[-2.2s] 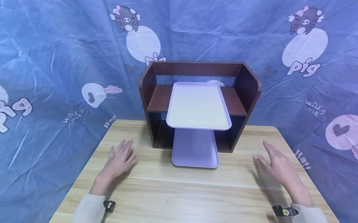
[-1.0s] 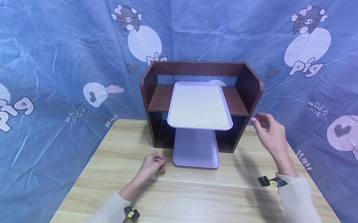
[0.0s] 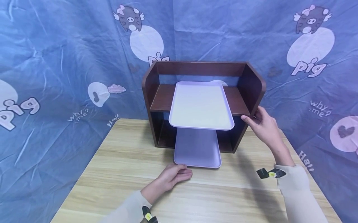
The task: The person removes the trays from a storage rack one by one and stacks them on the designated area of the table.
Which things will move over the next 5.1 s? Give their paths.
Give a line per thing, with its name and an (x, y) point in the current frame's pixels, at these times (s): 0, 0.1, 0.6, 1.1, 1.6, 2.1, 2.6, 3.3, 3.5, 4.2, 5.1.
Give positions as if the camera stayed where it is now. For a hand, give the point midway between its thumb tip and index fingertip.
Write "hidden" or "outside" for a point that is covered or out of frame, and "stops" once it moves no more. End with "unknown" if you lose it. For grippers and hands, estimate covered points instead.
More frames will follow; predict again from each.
purple plastic tray: (197, 140) (197, 140) (197, 140) (195, 139) (193, 139) (192, 139) (191, 138) (191, 138) (191, 139) (192, 142) (194, 147)
left hand: (190, 169) (191, 169) (192, 166) (188, 162) (186, 161) (184, 159) (180, 157) (175, 155) (173, 154) (168, 150) (165, 148)

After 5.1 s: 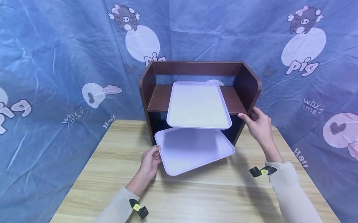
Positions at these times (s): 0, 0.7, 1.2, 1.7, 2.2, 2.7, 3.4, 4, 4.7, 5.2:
purple plastic tray: (192, 147) (193, 151) (193, 154) (193, 158) (194, 164) (195, 169) (195, 174) stops
left hand: (163, 148) (160, 147) (160, 149) (160, 150) (161, 155) (162, 160) (165, 163) (166, 165) stops

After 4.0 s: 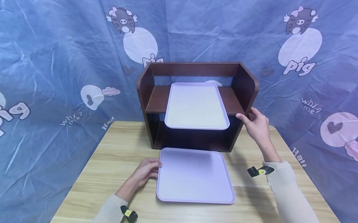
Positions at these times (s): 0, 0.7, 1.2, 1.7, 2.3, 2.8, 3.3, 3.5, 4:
left hand: (165, 166) (165, 168) (164, 168) (164, 168) (163, 166) (161, 162) (164, 157) (167, 155) (175, 146)

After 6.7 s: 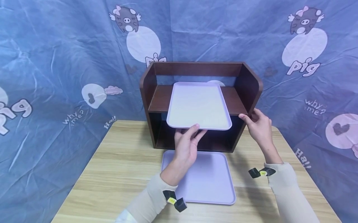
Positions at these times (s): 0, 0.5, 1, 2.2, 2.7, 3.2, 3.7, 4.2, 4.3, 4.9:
pale lavender plastic tray: (199, 103) (196, 103) (194, 103) (189, 104) (188, 105) (189, 106) (189, 107) (191, 109) (192, 109) (195, 114)
left hand: (197, 121) (192, 122) (191, 121) (181, 119) (175, 120) (170, 121) (166, 121) (162, 121) (162, 121) (158, 121)

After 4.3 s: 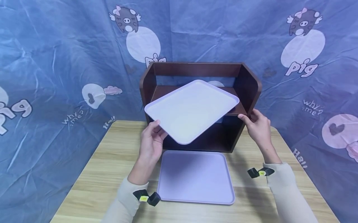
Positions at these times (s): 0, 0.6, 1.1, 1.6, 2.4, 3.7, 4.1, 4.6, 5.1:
pale lavender plastic tray: (191, 110) (195, 114) (195, 117) (200, 123) (196, 131) (197, 146) (198, 152) (199, 158) (198, 163)
left hand: (162, 121) (158, 122) (156, 123) (156, 125) (152, 129) (154, 140) (157, 146) (160, 150) (162, 156)

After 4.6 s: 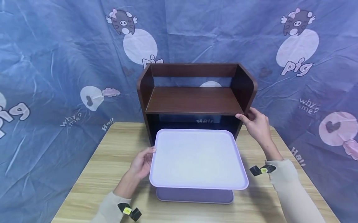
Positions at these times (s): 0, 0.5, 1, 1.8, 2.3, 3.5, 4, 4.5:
pale lavender plastic tray: (197, 157) (196, 163) (195, 166) (195, 171) (195, 172) (193, 176) stops
left hand: (158, 151) (160, 156) (161, 160) (162, 164) (164, 166) (163, 170) stops

